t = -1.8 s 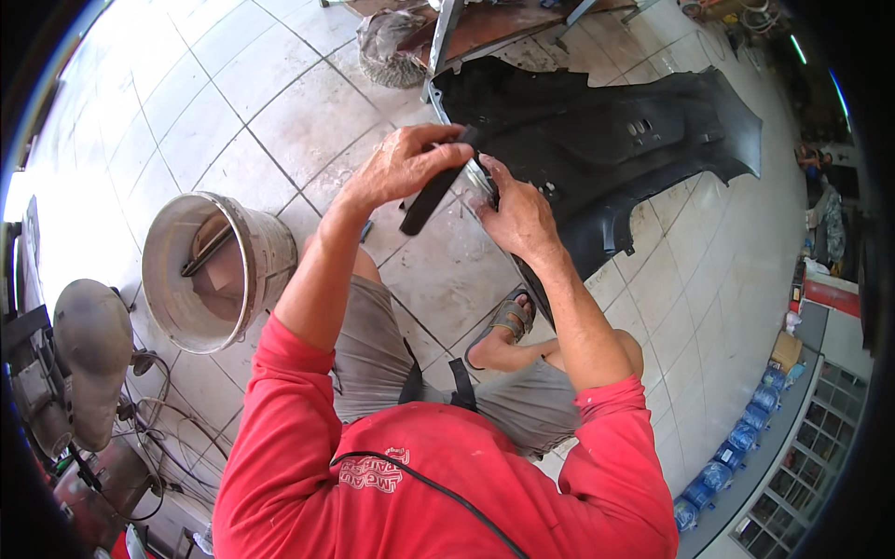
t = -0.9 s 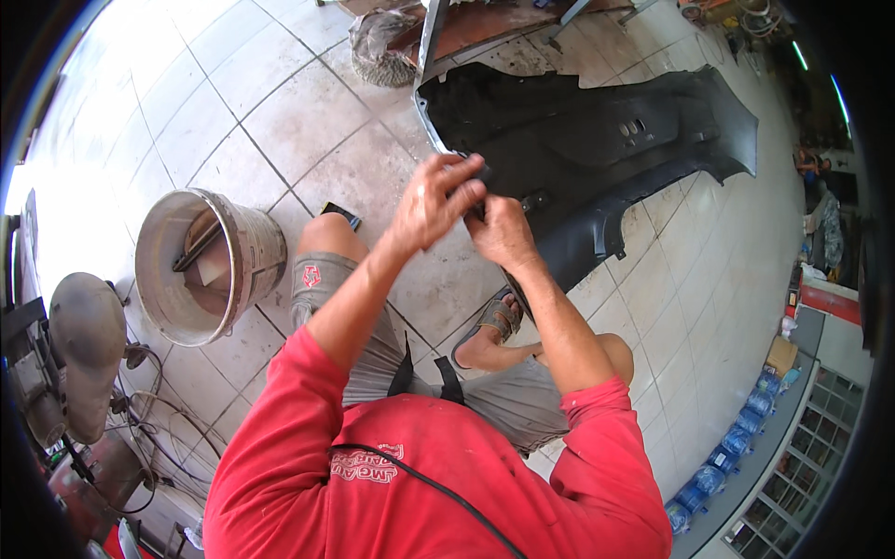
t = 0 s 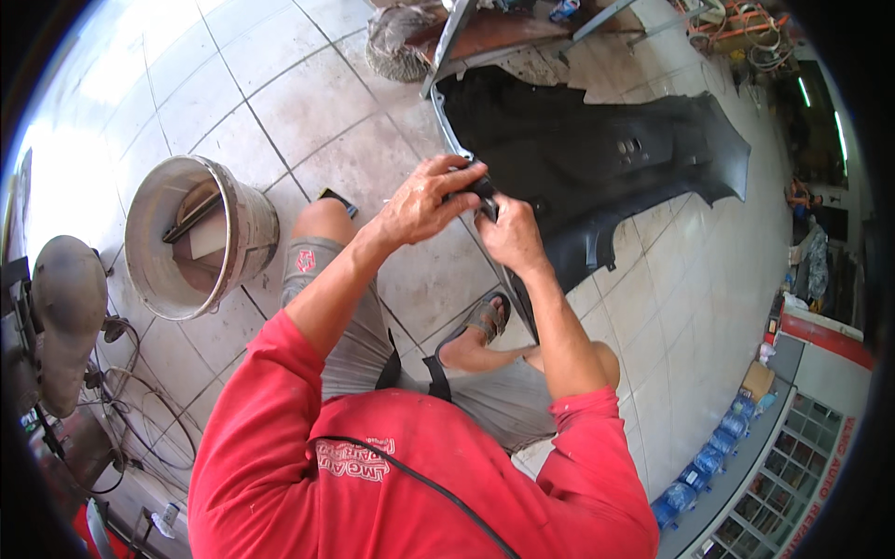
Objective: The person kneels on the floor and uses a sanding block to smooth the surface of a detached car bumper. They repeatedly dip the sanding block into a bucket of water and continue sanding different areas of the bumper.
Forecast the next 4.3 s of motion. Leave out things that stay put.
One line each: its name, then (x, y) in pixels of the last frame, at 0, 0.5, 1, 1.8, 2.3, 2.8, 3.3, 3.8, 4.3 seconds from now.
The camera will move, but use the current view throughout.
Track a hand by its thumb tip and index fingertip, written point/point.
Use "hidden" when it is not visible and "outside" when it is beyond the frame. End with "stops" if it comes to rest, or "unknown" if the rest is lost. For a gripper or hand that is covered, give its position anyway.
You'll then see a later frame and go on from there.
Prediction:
black sanding block with sandpaper: (473, 190) (445, 162) (459, 182) (481, 205) (467, 180) (447, 193) (460, 184) (439, 169) (462, 197)
black car bumper: (585, 157) (580, 153) (585, 156) (574, 148) (574, 154) (578, 152) (575, 152) (569, 152) (567, 152)
left hand: (472, 202)/(480, 169) (443, 175)/(452, 148) (453, 191)/(470, 164) (492, 198)/(471, 163) (482, 178)/(464, 154) (461, 180)/(448, 153) (463, 191)/(462, 166) (457, 176)/(452, 152) (470, 200)/(463, 171)
right hand: (479, 209)/(480, 198) (466, 215)/(467, 207) (469, 216)/(469, 207) (509, 171)/(483, 191) (496, 178)/(483, 182) (497, 174)/(483, 184) (488, 180)/(476, 193) (490, 175)/(474, 202) (500, 179)/(481, 197)

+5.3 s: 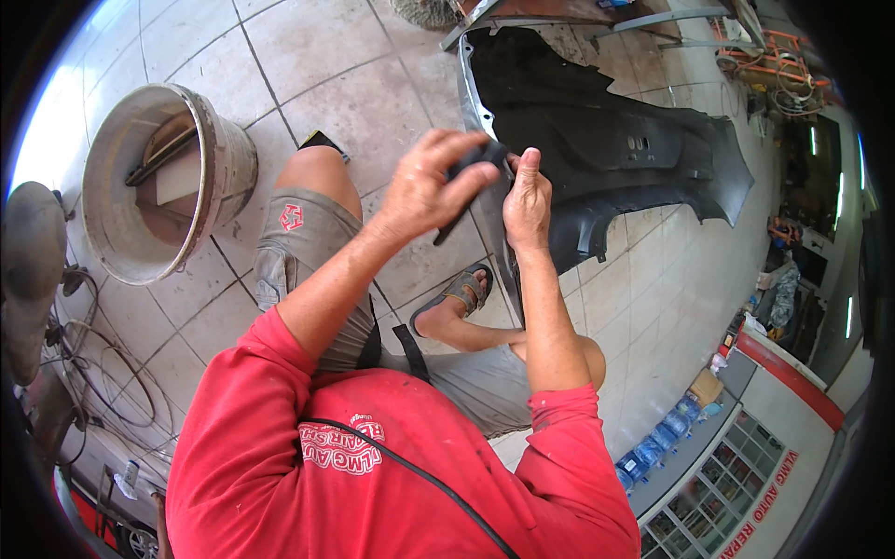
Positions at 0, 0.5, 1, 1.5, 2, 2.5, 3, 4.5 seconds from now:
black sanding block with sandpaper: (467, 189) (456, 140) (475, 154) (477, 157) (455, 199) (464, 169) (464, 149) (490, 176)
left hand: (490, 177)/(481, 138) (484, 140)/(476, 118) (502, 160)/(496, 134) (502, 167)/(501, 131) (464, 210)/(475, 124) (482, 171)/(475, 133) (478, 128)/(464, 110) (501, 178)/(487, 146)
right hand: (531, 150)/(496, 160) (517, 158)/(489, 169) (509, 169)/(483, 177) (515, 172)/(490, 195) (536, 161)/(493, 163) (538, 162)/(496, 162) (537, 162)/(492, 165) (541, 144)/(508, 149)

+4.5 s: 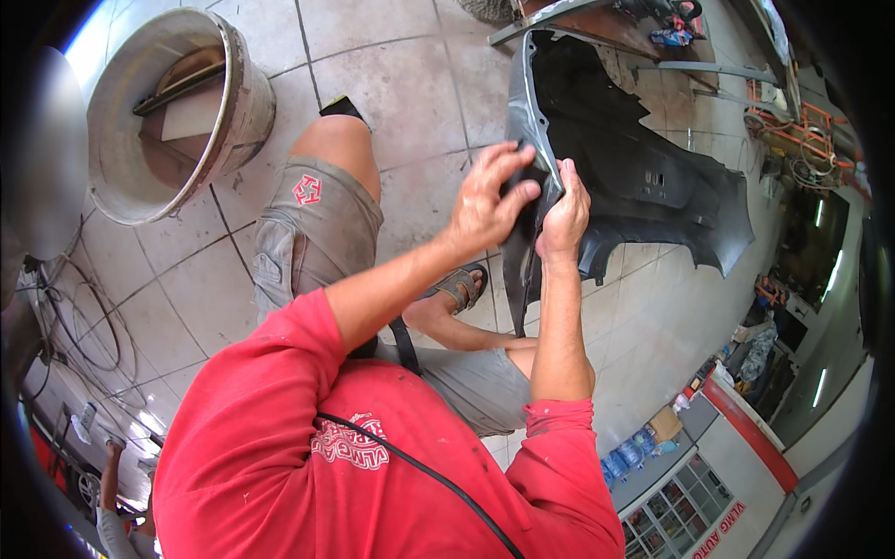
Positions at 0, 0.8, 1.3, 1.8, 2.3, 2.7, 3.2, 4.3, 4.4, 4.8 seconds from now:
black sanding block with sandpaper: (520, 182) (520, 190) (508, 172) (519, 202) (516, 187) (478, 180) (465, 263) (455, 252) (453, 236) (481, 199)
left hand: (531, 186)/(524, 151) (532, 185)/(525, 151) (519, 157)/(512, 129) (534, 175)/(517, 154) (536, 151)/(513, 145) (501, 150)/(471, 98) (511, 269)/(529, 160) (499, 255)/(534, 173) (486, 236)/(517, 177) (493, 168)/(481, 154)
right hand: (577, 162)/(542, 159) (569, 162)/(551, 153) (566, 166)/(547, 157) (569, 167)/(554, 157) (564, 170)/(552, 159) (565, 162)/(545, 151) (569, 167)/(552, 157) (572, 167)/(552, 158) (572, 165)/(547, 156) (525, 182)/(535, 165)

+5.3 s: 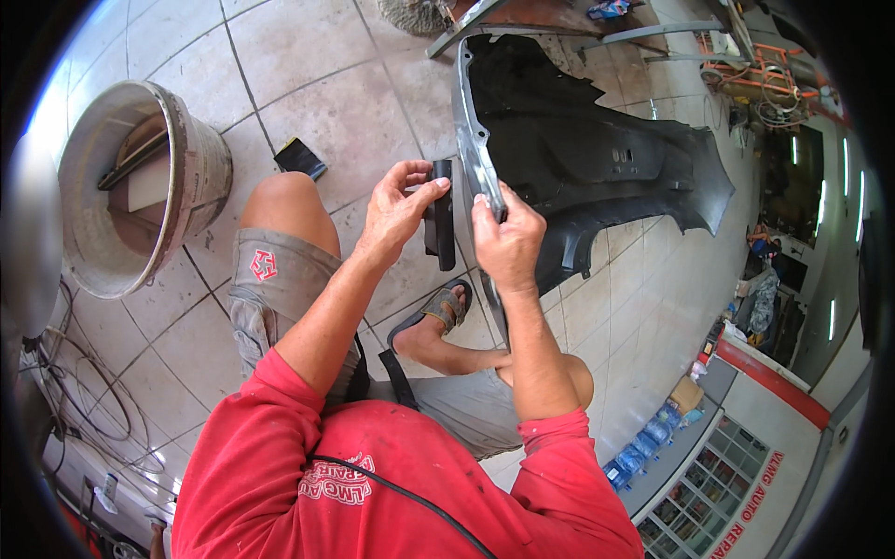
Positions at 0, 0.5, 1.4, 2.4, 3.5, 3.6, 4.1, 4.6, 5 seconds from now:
black sanding block with sandpaper: (441, 215) (456, 209) (494, 225) (475, 196) (486, 211) (460, 183) (442, 265) (440, 293) (414, 278)
left hand: (442, 181)/(430, 169) (461, 178)/(446, 154) (498, 195)/(473, 182) (488, 160)/(463, 151) (497, 177)/(469, 167) (468, 147)/(438, 134) (483, 239)/(473, 147) (489, 281)/(498, 182) (444, 259)/(458, 186)
right hand: (481, 196)/(485, 182) (483, 206)/(482, 184) (500, 186)/(487, 187) (515, 174)/(508, 210) (519, 173)/(510, 209) (515, 171)/(509, 205) (511, 164)/(508, 199) (516, 162)/(501, 190) (479, 169)/(484, 149)

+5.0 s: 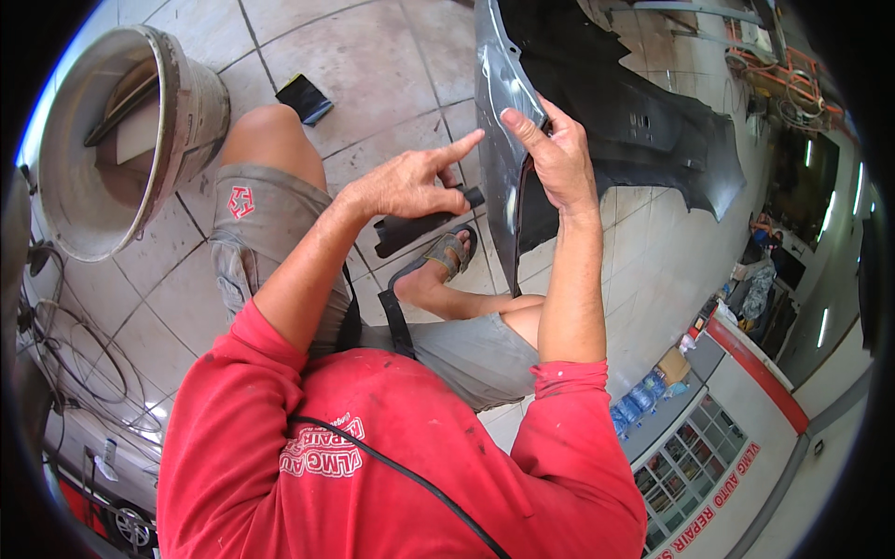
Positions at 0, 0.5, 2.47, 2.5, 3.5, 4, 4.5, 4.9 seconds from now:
black sanding block with sandpaper: (424, 224) (416, 215) (532, 262) (531, 261) (481, 250) (477, 249) (492, 271) (629, 278)
black car bumper: (608, 119) (611, 129) (666, 187) (665, 184) (588, 102) stops
left hand: (457, 205)/(476, 130) (448, 200)/(451, 155) (507, 269)/(558, 261) (504, 267)/(562, 254) (461, 267)/(514, 237) (459, 263)/(510, 235) (481, 285)/(533, 252) (607, 300)/(657, 280)
right hand: (504, 114)/(508, 95) (487, 241)/(500, 230) (533, 257)/(539, 238) (531, 257)/(536, 237) (526, 281)/(542, 248) (568, 366)/(574, 360) (476, 409)/(477, 403) (595, 363)/(615, 344)

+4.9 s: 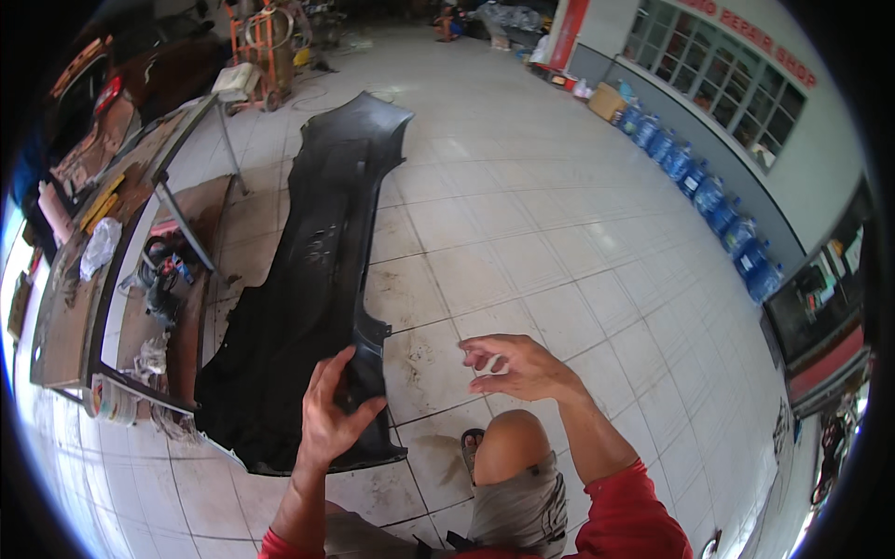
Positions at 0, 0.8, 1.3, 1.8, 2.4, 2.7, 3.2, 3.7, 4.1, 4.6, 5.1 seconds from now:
black sanding block with sandpaper: (350, 391) (543, 357) (602, 340) (616, 247) (522, 143) (512, 121) (463, 144) (406, 203) (397, 191) (358, 143) (286, 84)
black car bumper: (315, 273) (315, 273) (315, 273) (315, 273) (315, 273) (315, 273) (315, 273) (355, 266) (363, 256) (388, 215) (336, 188)
left hand: (382, 401)/(355, 349) (382, 554)/(362, 555) (429, 545)/(414, 553) (431, 321)/(412, 336) (465, 357)/(450, 369) (441, 312)/(437, 324) (391, 230)/(377, 234) (392, 272)/(386, 274) (391, 233)/(387, 237) (351, 171)/(345, 185) (286, 109)/(276, 135)
right hand: (474, 385)/(466, 346) (629, 427)/(630, 428) (609, 350)/(611, 347) (622, 258)/(624, 257) (523, 141)/(529, 147) (517, 119)/(519, 122) (467, 142)/(468, 140) (414, 194)/(411, 195) (399, 181)/(396, 184) (371, 130)/(359, 139) (305, 68)/(291, 84)

